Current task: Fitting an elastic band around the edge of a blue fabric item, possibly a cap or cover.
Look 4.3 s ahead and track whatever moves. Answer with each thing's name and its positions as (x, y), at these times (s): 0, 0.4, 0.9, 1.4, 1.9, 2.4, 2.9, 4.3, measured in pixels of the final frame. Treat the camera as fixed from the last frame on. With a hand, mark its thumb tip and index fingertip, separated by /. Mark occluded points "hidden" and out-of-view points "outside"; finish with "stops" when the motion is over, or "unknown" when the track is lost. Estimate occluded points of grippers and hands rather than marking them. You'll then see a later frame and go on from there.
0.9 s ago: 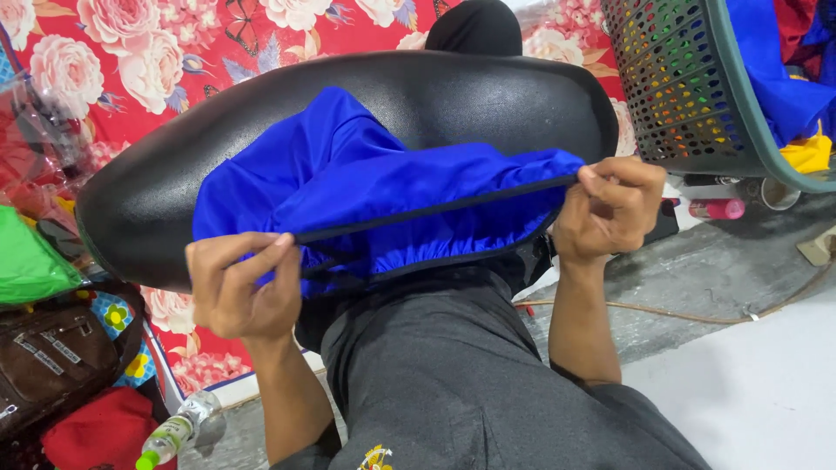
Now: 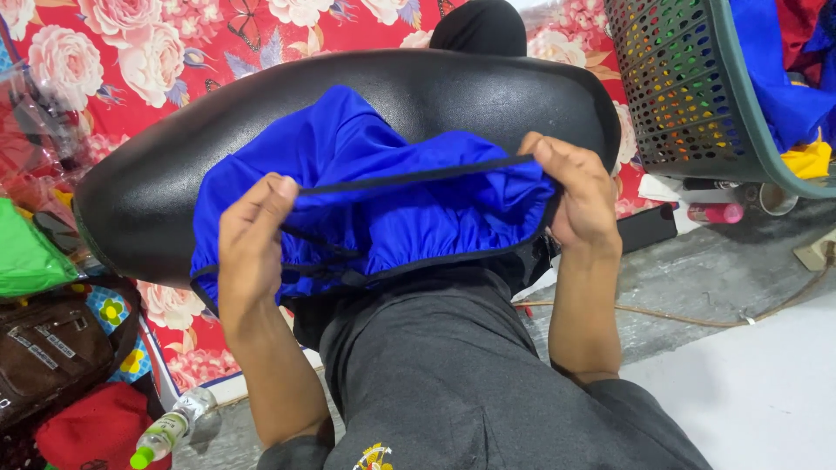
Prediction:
blue fabric cover with black elastic edge: (372, 193) (369, 193) (358, 189) (354, 193) (358, 188) (368, 174) (391, 169) (377, 177)
left hand: (282, 187)/(297, 205) (270, 182)/(290, 200) (311, 201)/(321, 221) (386, 240)/(333, 262) (391, 185)/(396, 201) (301, 204)/(312, 229) (324, 226)/(314, 243) (315, 248)/(334, 263)
right hand: (538, 144)/(530, 177) (538, 145)/(527, 173) (505, 165)/(521, 173) (516, 168)/(516, 187) (496, 175)/(493, 194) (539, 163)/(540, 178) (575, 155)/(579, 164) (543, 186)/(541, 187)

